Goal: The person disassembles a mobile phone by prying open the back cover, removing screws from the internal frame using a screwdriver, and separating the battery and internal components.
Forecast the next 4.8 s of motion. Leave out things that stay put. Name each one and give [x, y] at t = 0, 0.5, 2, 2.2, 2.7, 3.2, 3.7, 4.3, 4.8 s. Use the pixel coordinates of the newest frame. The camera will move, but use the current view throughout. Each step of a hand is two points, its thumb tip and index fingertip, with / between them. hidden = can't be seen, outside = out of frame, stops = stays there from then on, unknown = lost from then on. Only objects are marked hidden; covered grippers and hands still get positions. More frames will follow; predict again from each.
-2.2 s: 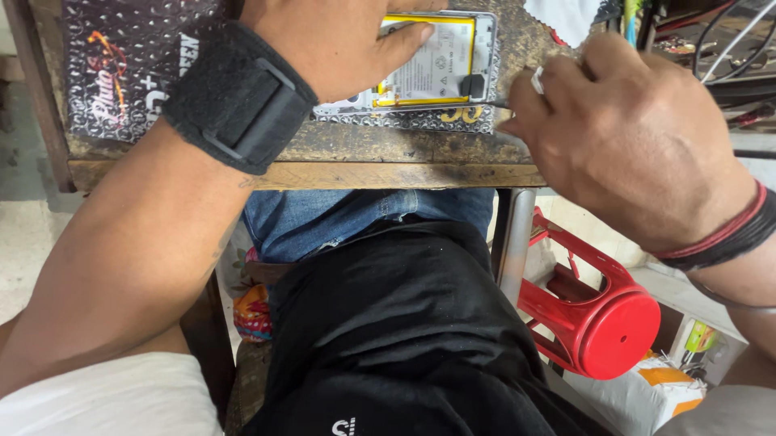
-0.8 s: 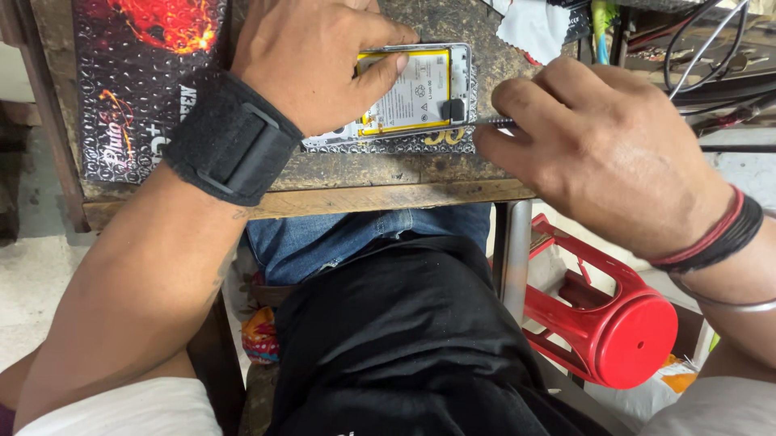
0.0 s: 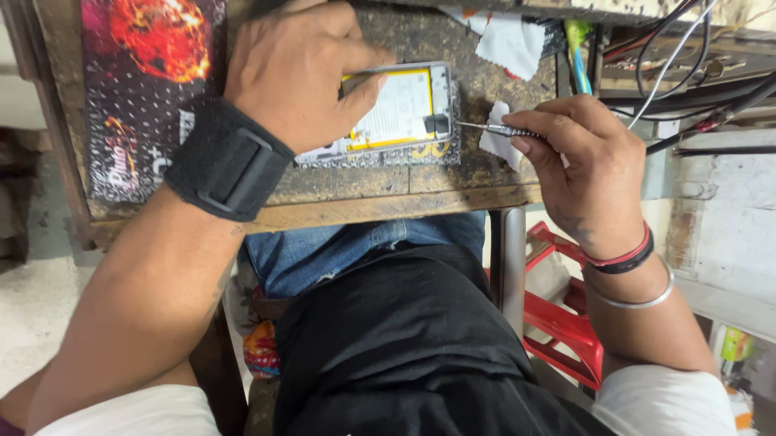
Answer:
smartphone body with yellow-edged battery: [376, 113] [401, 121] [393, 105] [394, 104] [401, 106] [401, 106] [401, 106] [399, 117] [438, 132]
lilac phone frame: [378, 113] [401, 121] [393, 105] [394, 104] [401, 106] [401, 106] [401, 106] [399, 117] [438, 132]
silver precision screwdriver: [503, 130] [469, 101] [454, 133] [472, 130] outside [573, 83] [543, 85] [568, 106] hidden
left hand: [377, 83]/[380, 65] [421, 99]/[419, 82] [402, 93]/[398, 86] [400, 92]/[399, 85] [399, 52]/[436, 40] outside [415, 140]/[415, 42] [371, 179]/[374, 55] [415, 194]/[408, 98]
right hand: [518, 136]/[514, 121] [485, 108]/[479, 87] [483, 141]/[489, 126] [507, 115]/[505, 88] outside [571, 90]/[599, 62] [546, 99]/[557, 69] [445, 154]/[460, 52] [502, 124]/[518, 88]

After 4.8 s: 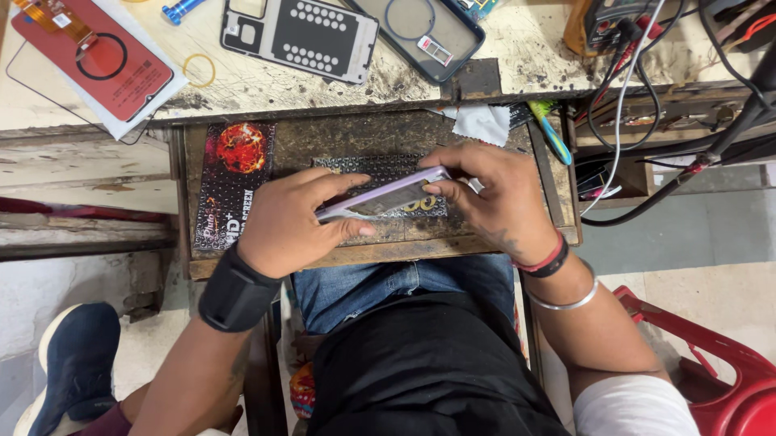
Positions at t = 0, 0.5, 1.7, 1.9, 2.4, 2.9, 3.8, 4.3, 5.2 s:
smartphone body with yellow-edged battery: [382, 195] [422, 141] [405, 147] [404, 150] [396, 150] [391, 141] [385, 129] [368, 119] [355, 127]
lilac phone frame: [382, 195] [428, 142] [408, 149] [406, 150] [398, 150] [394, 141] [386, 131] [369, 121] [355, 129]
left hand: [371, 239]/[365, 175] [415, 151]/[436, 123] [379, 158]/[434, 139] [378, 151]/[428, 142] [374, 143]/[422, 157] [351, 131]/[420, 138] [337, 112]/[409, 108] [320, 114]/[372, 94] [296, 115]/[369, 101]
right hand: [430, 186]/[428, 162] [442, 131]/[461, 107] [435, 140]/[458, 112] [424, 139]/[461, 112] [413, 138]/[459, 111] [423, 123]/[456, 94] [402, 118]/[426, 106] [384, 134]/[405, 109] [369, 174]/[396, 153]

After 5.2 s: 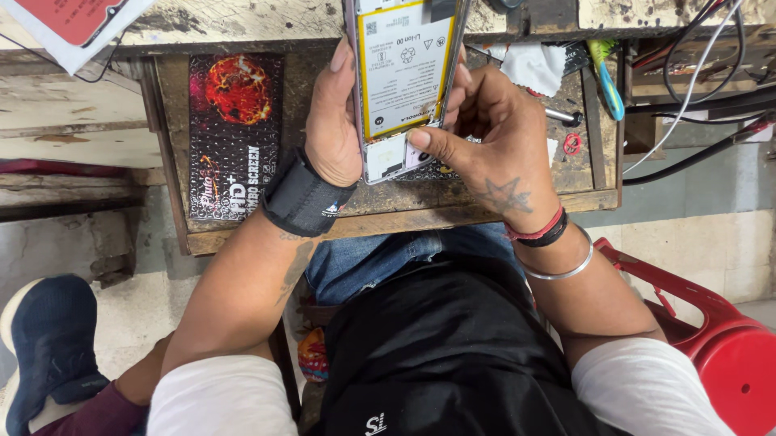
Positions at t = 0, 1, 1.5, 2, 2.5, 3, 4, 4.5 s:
smartphone body with yellow-edged battery: [403, 75] [391, 73] [381, 75] [372, 72] [355, 52] [351, 58] [336, 75] [327, 67]
lilac phone frame: [403, 78] [391, 77] [381, 80] [373, 76] [356, 52] [354, 58] [348, 74] [343, 64]
left hand: [333, 56]/[422, 38] [315, 43]/[409, 28] [300, 38]/[404, 35] [295, 43]/[400, 40] [280, 51]/[383, 11] [278, 78]/[378, 17] [305, 145]/[346, 25] [296, 133]/[330, 8]
right hand: [412, 138]/[447, 111] [418, 124]/[444, 123] [411, 143]/[434, 128] [423, 131]/[438, 124] [417, 133]/[418, 124] [399, 150]/[395, 141] [405, 146]/[390, 154] [414, 144]/[401, 141]

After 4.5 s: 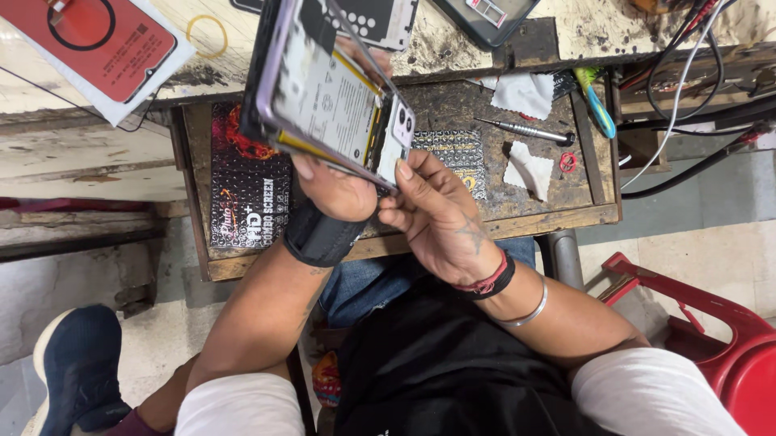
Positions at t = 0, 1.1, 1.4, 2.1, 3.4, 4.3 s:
smartphone body with yellow-edged battery: [325, 103] [350, 92] [347, 89] [358, 87] [362, 105] [362, 103]
lilac phone frame: [339, 99] [377, 89] [395, 84] [388, 84] [376, 98] [398, 101]
left hand: [297, 161]/[328, 52] [326, 118]/[370, 42] [324, 118]/[373, 50] [331, 130]/[379, 47] [323, 147]/[394, 62] [314, 139]/[393, 62]
right hand: [408, 166]/[397, 164] [394, 190]/[428, 100] [402, 182]/[440, 100] [398, 194]/[448, 102] [422, 165]/[425, 122] [437, 173]/[441, 144]

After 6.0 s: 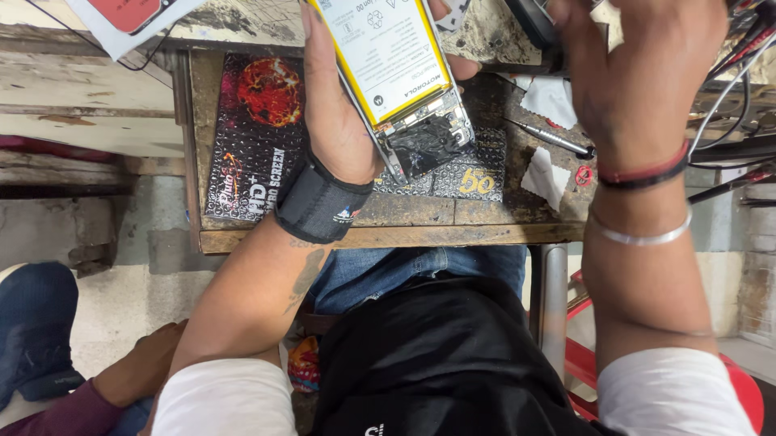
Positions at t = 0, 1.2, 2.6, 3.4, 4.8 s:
smartphone body with yellow-edged battery: [386, 61] [411, 88] [427, 98] [433, 96] [442, 103]
black and copper shielding film: [424, 145] [439, 172] [446, 178] [443, 178] [448, 194]
left hand: [292, 27]/outside [338, 65]/[439, 43] [369, 39]/[452, 50] [378, 43]/[461, 54] [390, 57]/[478, 49]
right hand: [579, 34]/[602, 3] [451, 174]/[451, 169] [447, 177]/[447, 177] [474, 193]/[449, 186] [470, 200]/[461, 205]

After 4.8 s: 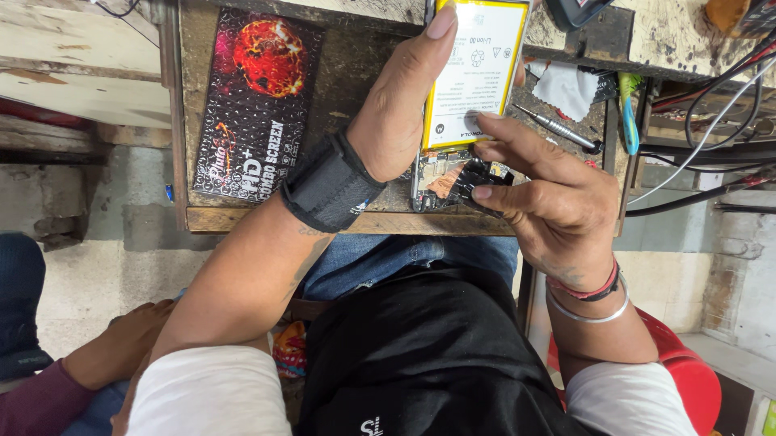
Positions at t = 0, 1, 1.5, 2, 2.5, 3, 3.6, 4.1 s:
smartphone body with yellow-edged battery: [473, 85] [477, 95] [460, 78] [452, 71] [459, 73] [453, 76] [406, 55] [419, 51]
black and copper shielding film: [467, 184] [467, 195] [466, 170] [462, 167] [468, 170] [464, 184] [370, 320] hidden
left hand: [427, 27]/[513, 29] [443, 29]/[518, 53] [418, 10]/[504, 42] [400, 10]/[484, 40] [406, 24]/[493, 42] [402, 40]/[489, 36] outside/[444, 12] outside/[448, 1]
right hand: [489, 192]/[482, 196] [488, 219]/[486, 210] [494, 163]/[493, 171] [475, 162]/[481, 160] [479, 175]/[485, 177] [457, 187]/[480, 196] [412, 325]/[411, 310] [631, 15]/outside

